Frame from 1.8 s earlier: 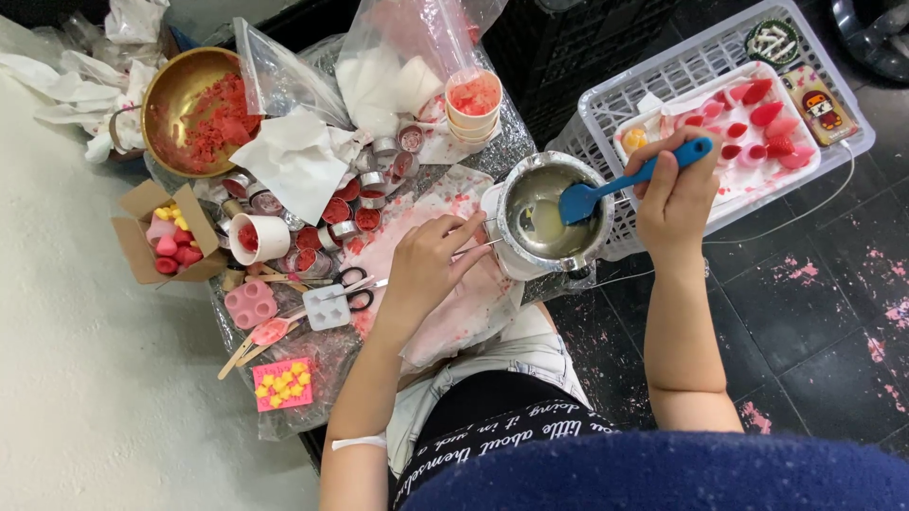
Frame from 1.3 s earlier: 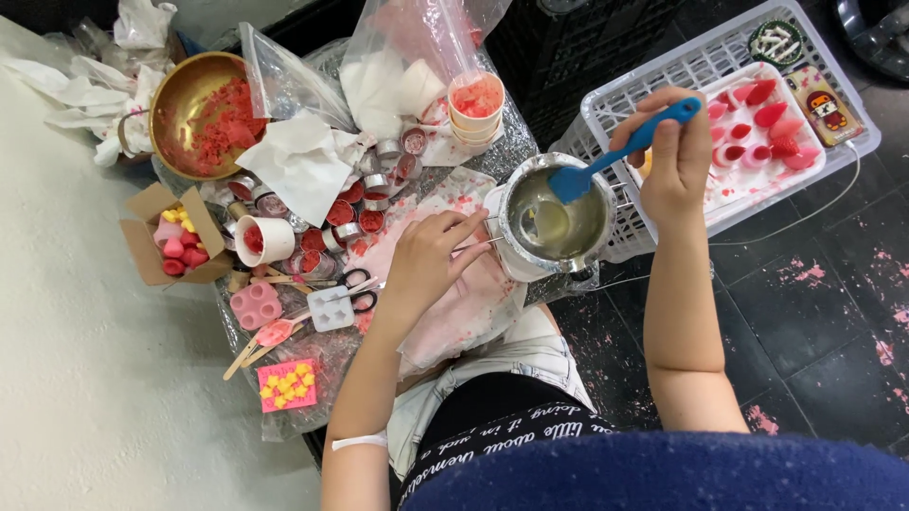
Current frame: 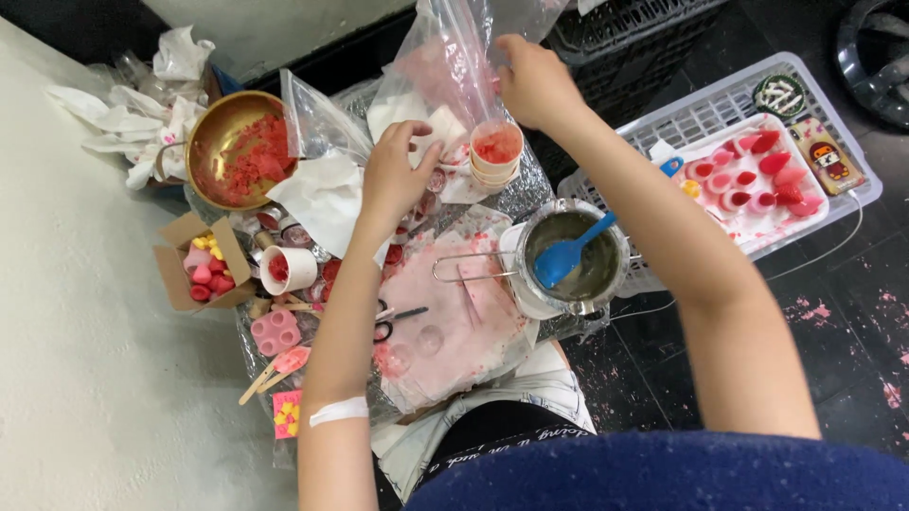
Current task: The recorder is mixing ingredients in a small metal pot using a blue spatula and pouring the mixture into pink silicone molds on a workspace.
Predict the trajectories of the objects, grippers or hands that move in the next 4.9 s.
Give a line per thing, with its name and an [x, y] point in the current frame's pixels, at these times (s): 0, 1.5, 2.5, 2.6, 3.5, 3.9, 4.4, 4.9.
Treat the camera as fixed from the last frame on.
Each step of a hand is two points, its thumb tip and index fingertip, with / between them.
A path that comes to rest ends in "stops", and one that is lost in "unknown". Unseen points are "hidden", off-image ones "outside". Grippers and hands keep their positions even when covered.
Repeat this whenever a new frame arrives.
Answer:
clear zip bag of white wax flakes: [433, 92] [409, 103] [494, 136] [495, 132] [322, 208] [211, 288] [209, 289] [237, 270]
long-handled pink spoon: [298, 356] [298, 356] [298, 356] [298, 356] [298, 356] [298, 356] [303, 327] [352, 287]
left hand: [440, 145]/[427, 131] [375, 119]/[385, 126] [399, 167]/[398, 144] [394, 160]/[394, 136] [235, 280]/[232, 256] [135, 400]/[136, 369] [146, 404]/[150, 371] [164, 376]/[166, 348]
right hand: [499, 68]/[498, 47] [402, 51]/[396, 62] [612, 145]/[642, 120] [633, 170]/[657, 163] [459, 286]/[473, 281] [366, 315]/[360, 314] [345, 296]/[345, 286] [396, 274]/[403, 257]

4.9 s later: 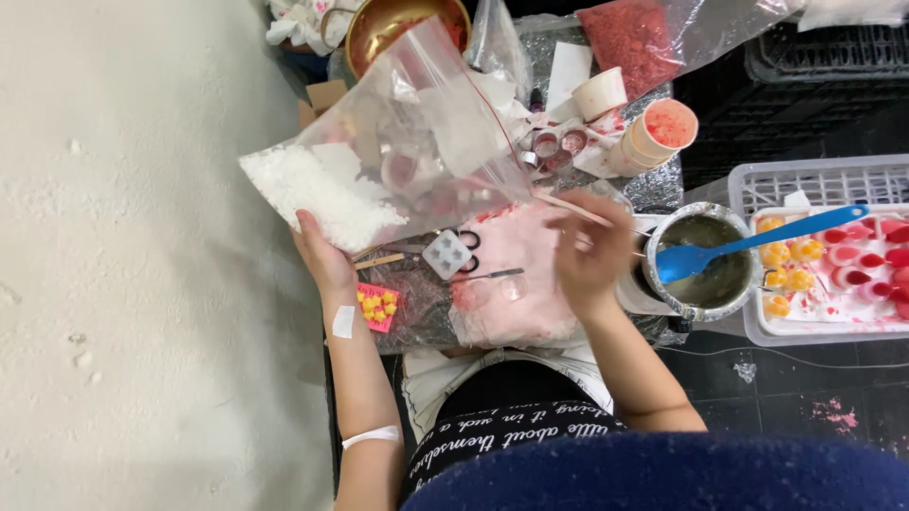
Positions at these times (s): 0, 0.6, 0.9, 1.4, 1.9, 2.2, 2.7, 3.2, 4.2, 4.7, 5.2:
clear zip bag of white wax flakes: [384, 149] [585, 182] [690, 205] [727, 217] [689, 203] [669, 178] [658, 162] [659, 163] [675, 190] [678, 192] [669, 189]
long-handled pink spoon: [561, 203] [700, 206] [780, 227] [772, 255] [822, 285] [835, 294] [866, 315] [885, 316] [755, 247] [760, 248] [792, 260]
left hand: [298, 214]/[298, 191] [475, 175]/[475, 156] [567, 168]/[568, 138] [625, 173]/[635, 152] [600, 150]/[604, 127] [589, 127]/[593, 102] [583, 114]/[589, 86] [581, 115]/[585, 88] [598, 146]/[602, 123] [600, 151]/[607, 127] [587, 136]/[592, 116]
right hand: [569, 213]/[591, 199] [759, 247]/[789, 250] [833, 271]/[831, 258] [814, 291]/[776, 305] [893, 312]/[864, 303] outside/[884, 315] outside outside [803, 272]/[781, 267] [807, 274]/[787, 267] [850, 303]/[828, 294]

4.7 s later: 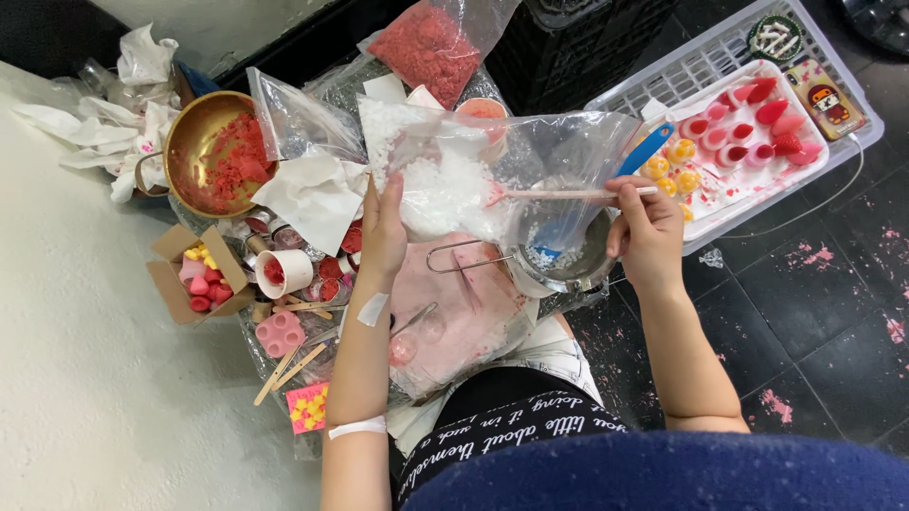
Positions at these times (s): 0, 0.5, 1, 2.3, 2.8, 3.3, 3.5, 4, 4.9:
clear zip bag of white wax flakes: [489, 173] [480, 175] [459, 166] [481, 182] [486, 187] [496, 188] [491, 185] [464, 175] [439, 167]
long-handled pink spoon: [568, 193] [598, 190] [670, 209] [543, 183] [551, 207] [565, 203] [585, 204] [649, 207] [686, 240]
left hand: [396, 178]/[397, 150] [373, 174]/[378, 147] [351, 165]/[359, 141] [374, 174]/[392, 153] [391, 178]/[393, 152] [395, 183]/[400, 155] [389, 179]/[397, 156] [361, 174]/[371, 149] [335, 173]/[348, 139]
right hand: [628, 187]/[612, 188] [673, 195]/[656, 194] [761, 217]/[736, 223] [608, 197]/[594, 198] [608, 194]/[592, 202] [631, 202]/[616, 203] [655, 207]/[639, 204] [728, 208]/[707, 209] [765, 266]/[748, 254]

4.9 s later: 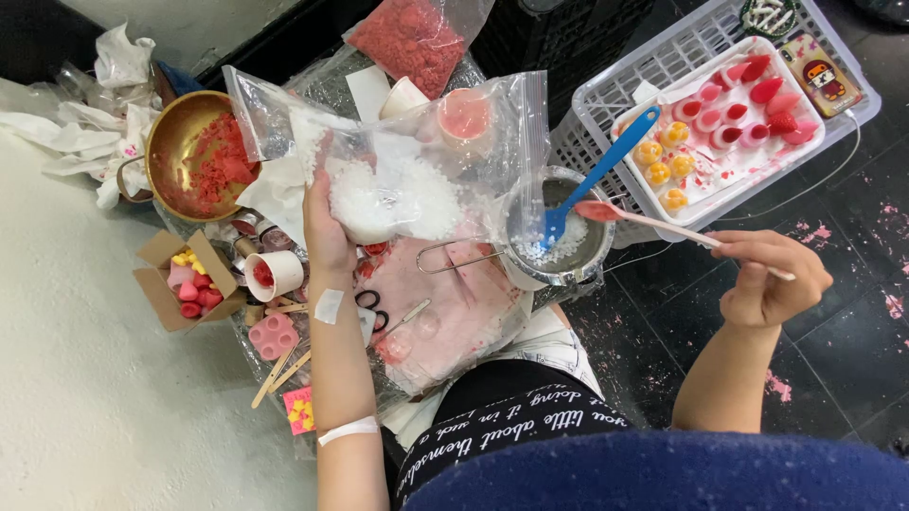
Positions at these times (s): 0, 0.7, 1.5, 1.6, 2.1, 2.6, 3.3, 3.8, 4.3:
clear zip bag of white wax flakes: [426, 163] [442, 164] [456, 169] [452, 169] [451, 171] [450, 169] [445, 169] [431, 168] [416, 167]
long-handled pink spoon: [679, 231] [624, 195] [567, 197] [575, 196] [582, 190] [586, 187] [589, 182] [670, 207] [649, 213]
left hand: [319, 174]/[332, 138] [333, 175]/[359, 145] [347, 175]/[364, 137] [343, 177]/[361, 143] [344, 178]/[365, 150] [345, 176]/[358, 138] [339, 177]/[351, 138] [326, 178]/[335, 140] [316, 187]/[322, 148]
right hand: [759, 256]/[742, 243] [706, 218]/[686, 209] [634, 194]/[616, 194] [642, 193]/[624, 193] [655, 196]/[635, 192] [660, 194]/[642, 192] [662, 188]/[648, 183] [762, 213]/[735, 209] [729, 242]/[712, 220]

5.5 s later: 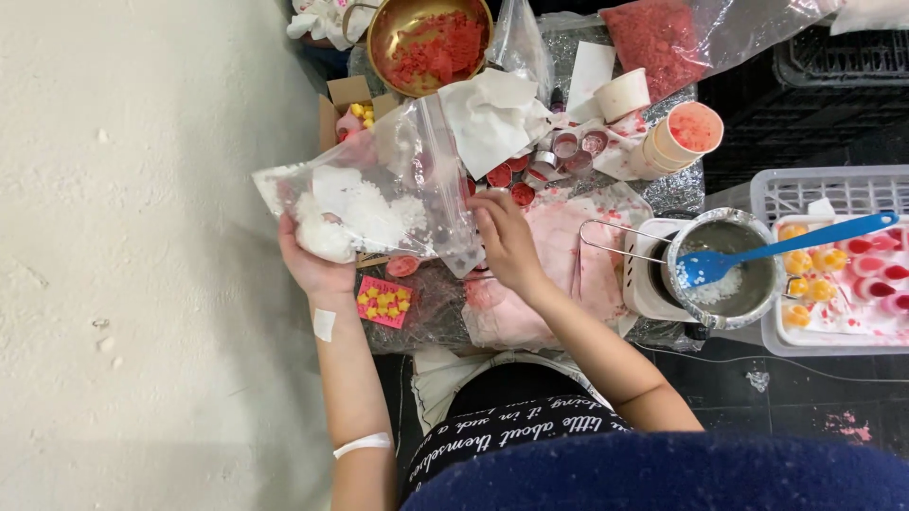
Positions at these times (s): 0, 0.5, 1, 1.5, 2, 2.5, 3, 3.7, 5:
clear zip bag of white wax flakes: [376, 192] [395, 186] [430, 211] [426, 223] [434, 221] [432, 236] [438, 224] [439, 231] hidden
long-handled pink spoon: [433, 251] [476, 239] stops
left hand: [285, 216]/[307, 186] [324, 251]/[328, 215] [426, 272]/[418, 251] [338, 245]/[311, 212] [389, 214]/[386, 172] [385, 206]/[366, 194] [381, 200]/[383, 193] [416, 206]/[408, 202] [545, 120]/[538, 90]
right hand: [482, 213]/[474, 202] [479, 138]/[467, 156] [487, 212]/[487, 176] [513, 211]/[516, 179] [487, 224]/[493, 198] [484, 224]/[489, 189] [485, 191]/[484, 184] [433, 208]/[444, 191] unknown

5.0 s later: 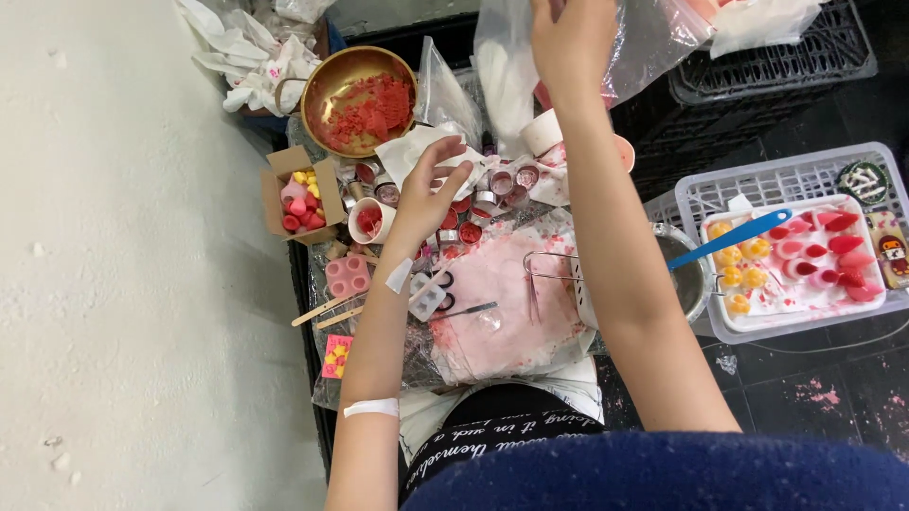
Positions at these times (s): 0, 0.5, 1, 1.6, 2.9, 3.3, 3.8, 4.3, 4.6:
blue spatula: [727, 240] [727, 240] [727, 240] [727, 240] [701, 249] [744, 276] [697, 305] [721, 293] [719, 285]
white paper tissue: [423, 153] [429, 153] [436, 149] [356, 161] [370, 156] stops
left hand: [467, 168]/[457, 139] [432, 196]/[419, 166] [436, 165]/[432, 156] [357, 164]/[354, 169] [577, 296]/[586, 254] [585, 298]/[589, 266] [583, 317]/[586, 281] stops

